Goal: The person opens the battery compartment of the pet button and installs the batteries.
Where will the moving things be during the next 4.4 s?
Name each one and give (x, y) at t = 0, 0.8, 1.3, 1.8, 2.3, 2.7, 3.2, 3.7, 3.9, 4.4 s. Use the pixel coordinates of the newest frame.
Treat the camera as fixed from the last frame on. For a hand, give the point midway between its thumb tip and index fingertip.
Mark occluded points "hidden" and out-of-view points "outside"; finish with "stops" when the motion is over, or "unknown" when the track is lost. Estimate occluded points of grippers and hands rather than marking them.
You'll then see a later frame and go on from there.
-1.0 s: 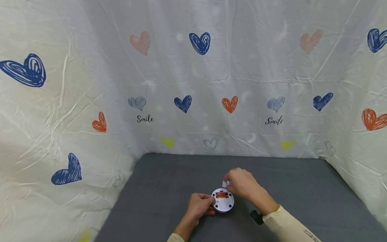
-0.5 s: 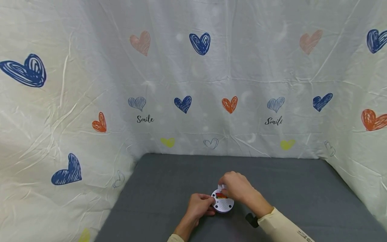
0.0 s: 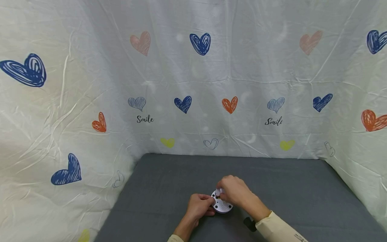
right hand: (208, 190) (207, 191) (207, 191) (208, 186) (212, 187) (212, 191) (212, 191) (212, 191) (213, 190) (220, 191)

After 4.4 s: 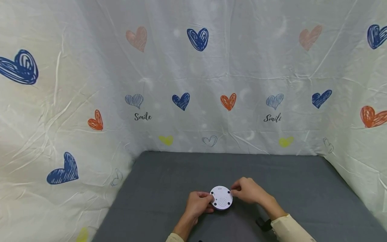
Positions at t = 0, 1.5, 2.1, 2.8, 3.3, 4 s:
round pink and white pet button: (221, 198) (222, 193) (223, 191) (224, 189) (224, 185) (225, 185)
small white battery cover: (220, 192) (221, 185) (223, 184) (224, 185) hidden hidden
left hand: (201, 196) (202, 190) (204, 187) (204, 181) (204, 179) (206, 183)
right hand: (218, 189) (218, 187) (218, 183) (220, 180) (220, 179) (220, 183)

